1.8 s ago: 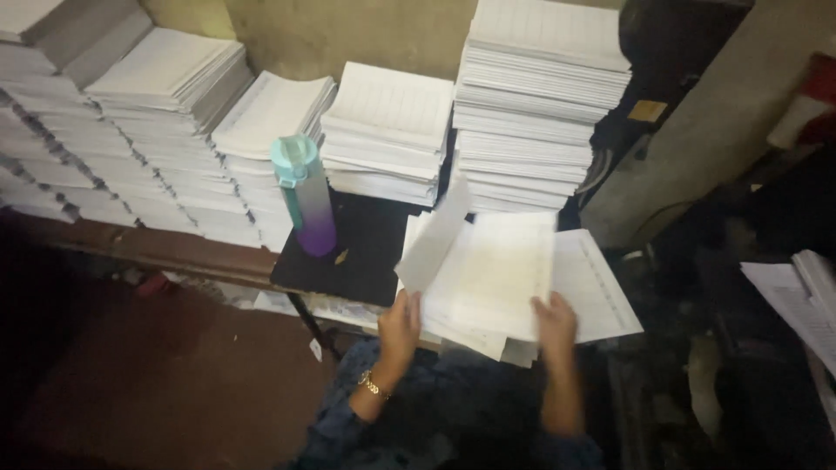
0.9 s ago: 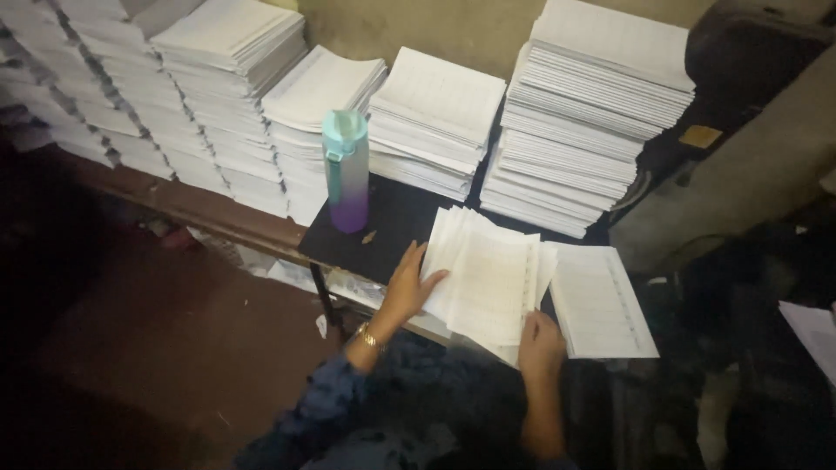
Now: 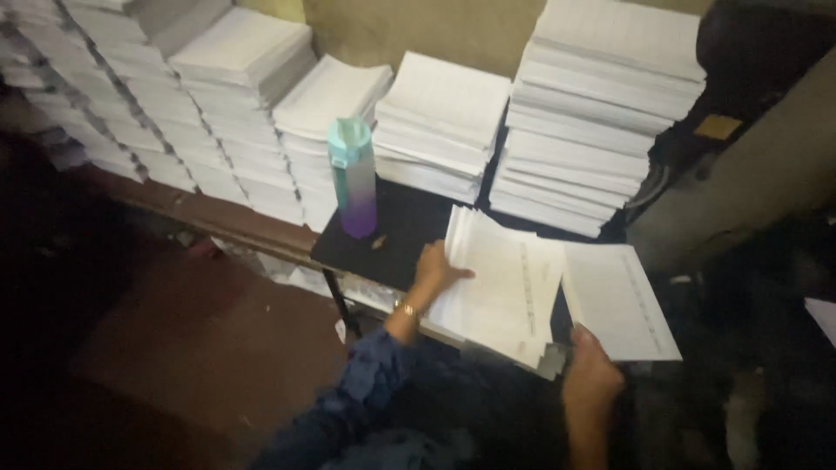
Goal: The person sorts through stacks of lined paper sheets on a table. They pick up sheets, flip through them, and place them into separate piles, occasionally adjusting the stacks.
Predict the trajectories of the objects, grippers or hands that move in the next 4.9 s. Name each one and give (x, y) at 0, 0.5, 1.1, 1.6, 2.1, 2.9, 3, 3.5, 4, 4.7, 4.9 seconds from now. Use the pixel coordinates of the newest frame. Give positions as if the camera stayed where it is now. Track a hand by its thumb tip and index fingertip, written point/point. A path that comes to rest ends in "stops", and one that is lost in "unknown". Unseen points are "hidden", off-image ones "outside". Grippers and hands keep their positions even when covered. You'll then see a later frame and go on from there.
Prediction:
bundle of lined paper sheets: (502, 286) (474, 290) (505, 277) (509, 248) (517, 244) stops
left hand: (475, 276)/(446, 252) (458, 281)/(438, 266) (470, 274)/(461, 248) (482, 282)/(448, 197) (480, 300)/(444, 199) (475, 286)/(454, 212) (449, 266)/(455, 205) (431, 251)/(463, 200) (429, 226)/(439, 156) (552, 297)/(564, 209) (498, 300)/(503, 160)
right hand: (583, 338)/(578, 331) (515, 323)/(541, 301) (534, 309)/(569, 276) (532, 276)/(553, 255) (516, 285)/(545, 260) (526, 283)/(562, 246) (525, 279)/(548, 251) (523, 276)/(548, 251) (525, 274)/(544, 252) (533, 266)/(544, 250) (524, 275)/(539, 256)

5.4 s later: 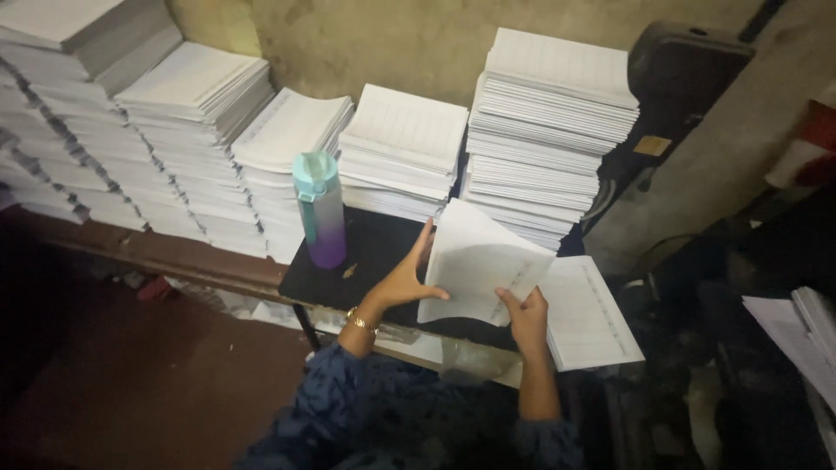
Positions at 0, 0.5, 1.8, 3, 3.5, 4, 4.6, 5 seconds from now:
bundle of lined paper sheets: (481, 264) (486, 266) (474, 321) (472, 325) (470, 316) (466, 313) (467, 314) (468, 305)
left hand: (448, 307)/(427, 219) (435, 281)/(432, 246) (441, 334)/(434, 334) (444, 337)/(434, 337) (439, 354)/(433, 354) (434, 364)/(430, 368) (438, 365)/(435, 368) (439, 351)/(434, 360)
right hand: (499, 289)/(510, 278) (499, 289)/(511, 279) (508, 315)/(524, 292) (417, 289)/(427, 288) (414, 273)/(419, 271) (412, 267)/(416, 266) (415, 261)/(414, 256) (419, 241)/(418, 231)

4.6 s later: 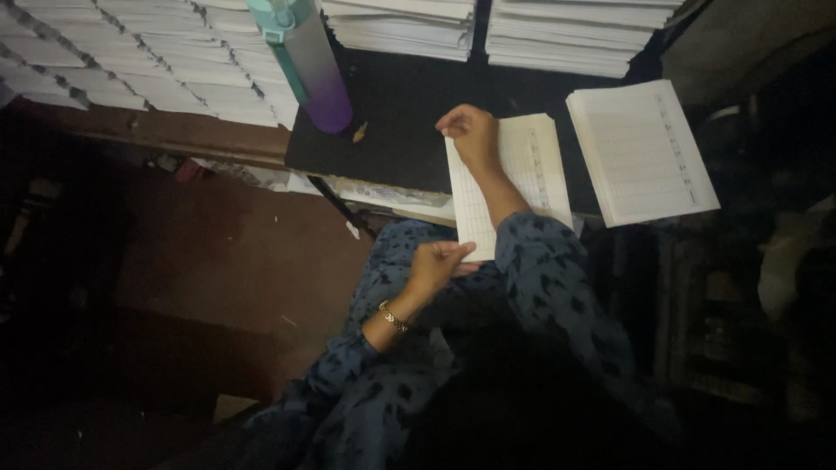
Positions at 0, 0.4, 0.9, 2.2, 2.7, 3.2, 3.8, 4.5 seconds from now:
bundle of lined paper sheets: (509, 188) (511, 175) (512, 202) (547, 113) (551, 103) (505, 200) (499, 212) (461, 207)
left hand: (476, 246)/(473, 248) (477, 230)/(473, 238) (460, 208)/(462, 215) (471, 132)/(480, 120) (477, 135)/(484, 127) (463, 219)/(463, 222) (456, 227)/(456, 226) (399, 230)/(422, 224)
right hand: (442, 127)/(441, 123) (447, 101)/(445, 87) (591, 222)/(586, 233) (563, 151)/(573, 137) (569, 154)/(581, 136) (543, 236)/(556, 214) (532, 242)/(539, 218) (502, 237)/(499, 199)

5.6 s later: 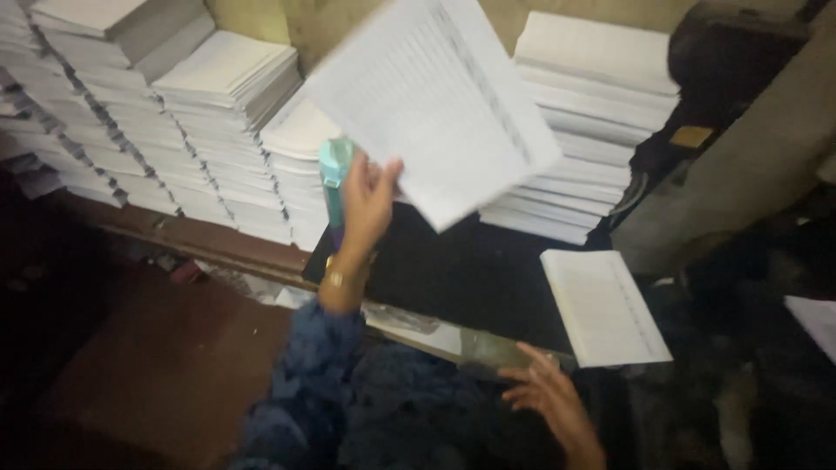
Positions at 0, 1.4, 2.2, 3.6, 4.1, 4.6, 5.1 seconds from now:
bundle of lined paper sheets: (434, 107) (430, 115) (427, 116) (489, 146) (481, 326) (512, 294) (492, 303)
left hand: (397, 162)/(388, 164) (426, 122)/(415, 139) (426, 134)/(418, 144) (433, 165)/(432, 132) (462, 281)/(485, 269) (447, 241)/(446, 222) (442, 267)/(460, 271)
right hand: (531, 372)/(521, 346) (551, 392)/(539, 380) (540, 393)/(527, 385) (571, 384)/(529, 370) (548, 361)/(517, 331) (545, 365)/(558, 351) (490, 367)/(495, 357)

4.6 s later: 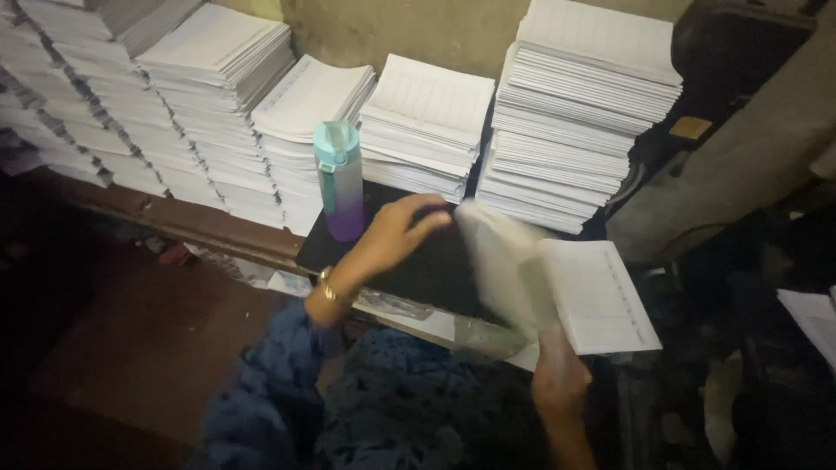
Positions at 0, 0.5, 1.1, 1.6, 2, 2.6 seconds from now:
bundle of lined paper sheets: (509, 274) (490, 283) (497, 281) (502, 251) (503, 250) (443, 70)
left hand: (446, 220)/(446, 201) (441, 245)/(459, 250) (444, 261)/(453, 246) (444, 246)/(451, 227) (447, 247)/(450, 240) (401, 106)/(390, 87)
right hand: (540, 343)/(554, 331) (486, 346)/(491, 335) (529, 313)/(542, 290) (518, 282)/(526, 282) (515, 293)/(531, 279) (564, 352)/(558, 333)

